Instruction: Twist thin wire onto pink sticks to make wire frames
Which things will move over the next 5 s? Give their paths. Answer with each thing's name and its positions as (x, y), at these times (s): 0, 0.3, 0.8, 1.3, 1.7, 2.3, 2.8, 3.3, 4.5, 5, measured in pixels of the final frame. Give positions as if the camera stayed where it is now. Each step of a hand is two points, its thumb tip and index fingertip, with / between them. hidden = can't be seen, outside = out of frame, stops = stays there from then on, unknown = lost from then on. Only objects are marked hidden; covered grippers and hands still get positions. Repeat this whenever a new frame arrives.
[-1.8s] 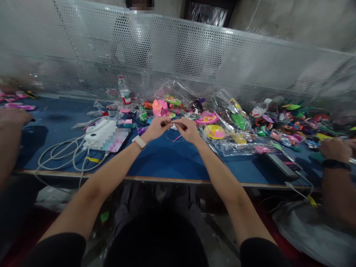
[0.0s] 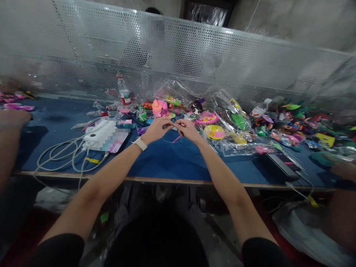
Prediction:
thin silver wire loop: (173, 137) (173, 137) (173, 136) (174, 138) (175, 129) (172, 128) (170, 128) (168, 129) (173, 126) (167, 128)
left hand: (173, 126)/(173, 127) (173, 126)/(174, 127) (173, 126)/(173, 127) (173, 126)/(174, 128) (172, 126)/(175, 128) (138, 133)/(140, 121) (114, 142)/(121, 124) (112, 145)/(119, 129) (168, 127)/(170, 117) (120, 154)/(116, 144)

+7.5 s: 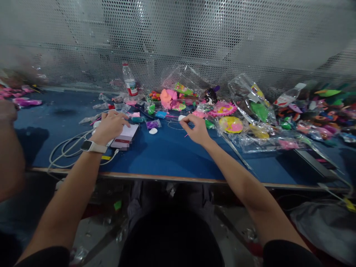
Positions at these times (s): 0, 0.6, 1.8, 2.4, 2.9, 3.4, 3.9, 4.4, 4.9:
thin silver wire loop: (176, 125) (176, 124) (176, 124) (185, 133) (185, 135) (184, 132) (184, 131) (183, 125) (183, 125)
left hand: (122, 122)/(128, 128) (122, 126)/(130, 134) (155, 120)/(159, 114) (184, 119)/(184, 119) (184, 121)/(184, 120) (183, 119)/(183, 119) stops
right hand: (181, 121)/(182, 126) (181, 121)/(182, 125) (181, 119)/(182, 124) (185, 115)/(187, 118) (185, 118)/(184, 118) (185, 119)/(183, 118) (184, 117)/(183, 118) (182, 117)/(183, 120) (182, 119)/(182, 121)

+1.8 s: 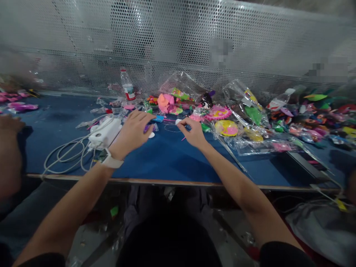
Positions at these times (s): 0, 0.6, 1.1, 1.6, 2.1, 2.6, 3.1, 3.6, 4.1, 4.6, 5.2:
thin silver wire loop: (173, 128) (182, 137) (182, 139) (181, 137) (181, 135) (180, 129) (180, 130) (183, 128) (176, 130) (178, 133) (178, 136)
left hand: (153, 125)/(157, 118) (181, 123)/(181, 123) (181, 125)/(181, 125) (180, 124)/(180, 124) (179, 123)/(179, 123) (178, 123)/(178, 123) (178, 125)/(178, 124) (179, 122)/(176, 109) (169, 114)/(169, 114) (176, 118)/(174, 121) (174, 115)/(175, 120)
right hand: (178, 124)/(179, 128) (182, 120)/(184, 123) (182, 123)/(181, 123) (182, 123)/(180, 123) (181, 122)/(180, 123) (179, 122)/(180, 125) (179, 124)/(179, 126) (183, 117)/(185, 121) (188, 113)/(189, 118) (189, 112)/(185, 114) (187, 113)/(183, 118)

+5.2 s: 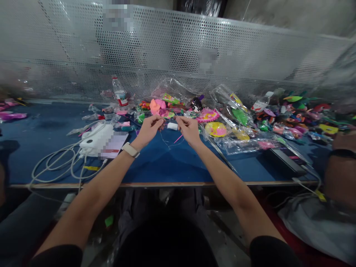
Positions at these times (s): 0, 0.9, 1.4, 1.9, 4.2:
left hand: (163, 119)/(165, 124) (169, 126)/(170, 121) (167, 127)/(172, 126) (169, 127)/(173, 127) (174, 135)/(186, 130)
right hand: (176, 117)/(172, 121) (169, 128)/(172, 132) (169, 128)/(172, 133) (170, 129)/(171, 133) (171, 128)/(170, 129)

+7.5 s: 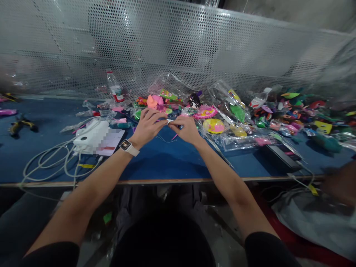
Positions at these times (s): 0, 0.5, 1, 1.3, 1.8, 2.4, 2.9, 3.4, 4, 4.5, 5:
thin silver wire loop: (166, 137) (169, 130) (165, 142) (168, 132) (169, 132) (166, 138) (162, 144) (162, 140) (162, 140) (161, 138) (159, 139)
left hand: (166, 124)/(169, 124) (168, 126)/(167, 129) (165, 123)/(169, 123) (166, 122)/(168, 123) (167, 124)/(167, 124) (165, 122)/(164, 125) (163, 129)/(165, 123) (126, 138)/(118, 118) (137, 126)/(132, 110) (154, 130)/(154, 132) (152, 129)/(151, 131)
right hand: (168, 125)/(166, 126) (171, 126)/(168, 130) (167, 123)/(166, 127) (169, 123)/(167, 125) (168, 125)/(167, 126) (168, 123)/(166, 126) (168, 126)/(170, 132) (167, 127)/(171, 134) (167, 128)/(169, 133) (168, 129)/(168, 131) (165, 130)/(166, 133)

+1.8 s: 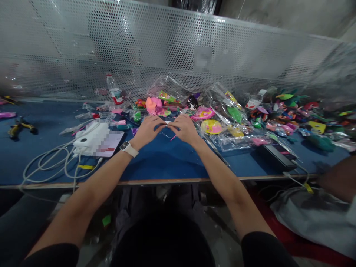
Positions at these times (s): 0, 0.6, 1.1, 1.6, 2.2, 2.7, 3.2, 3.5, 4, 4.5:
thin silver wire loop: (167, 133) (165, 139) (161, 145) (161, 141) (161, 141) (160, 139) (158, 140) (157, 140) (159, 149) (159, 149)
left hand: (165, 125)/(166, 126) (164, 124)/(163, 126) (162, 130)/(164, 124) (126, 139)/(118, 120) (136, 128)/(131, 112) (153, 131)/(153, 134) (151, 130)/(150, 132) (151, 128)/(150, 131) (149, 133)/(149, 134) (149, 134)/(149, 135)
right hand: (167, 126)/(166, 127) (166, 124)/(165, 127) (166, 127)/(169, 133) (166, 128)/(169, 135) (166, 130)/(168, 134) (166, 130)/(167, 133) (164, 132)/(165, 134) (163, 134)/(164, 134) (175, 138)/(174, 138) (202, 141)/(202, 138)

